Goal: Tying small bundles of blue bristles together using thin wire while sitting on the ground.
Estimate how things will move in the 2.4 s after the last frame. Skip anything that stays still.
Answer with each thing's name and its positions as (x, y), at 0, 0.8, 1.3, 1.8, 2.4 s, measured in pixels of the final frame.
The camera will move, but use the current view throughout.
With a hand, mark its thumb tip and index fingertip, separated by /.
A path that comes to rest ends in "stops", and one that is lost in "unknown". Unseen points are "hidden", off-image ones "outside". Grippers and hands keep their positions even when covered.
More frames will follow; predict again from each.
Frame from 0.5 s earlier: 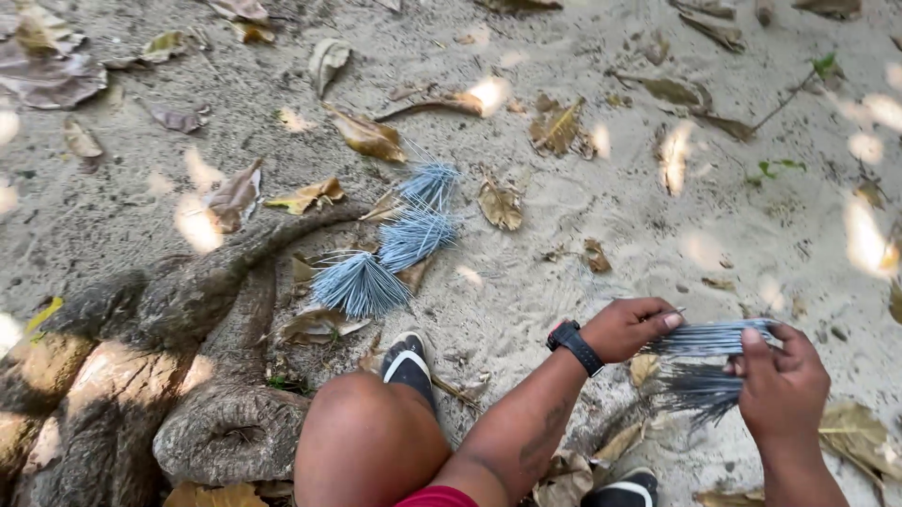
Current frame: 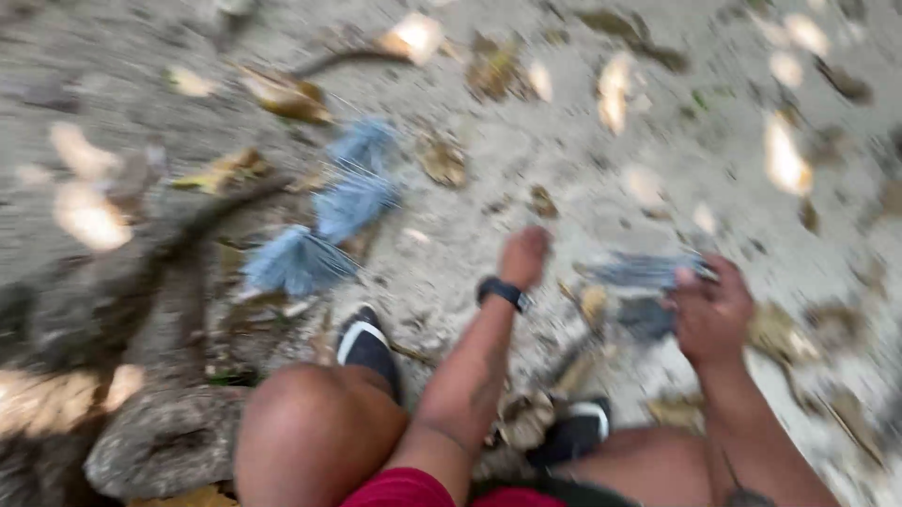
bundle of blue-grey bristles: (651, 289) (599, 303) (621, 300) (645, 296) (624, 300)
thin wire strand: hidden (610, 216) (597, 238) (596, 252) hidden
left hand: (545, 239)/(550, 239) (599, 227)/(591, 226) (608, 240)/(617, 215) (609, 257)/(614, 249) (597, 268)/(616, 267)
right hand: (686, 275)/(699, 257) (608, 305)/(611, 293) (629, 296)/(644, 265) (664, 284)/(686, 249) (637, 296)/(645, 260)

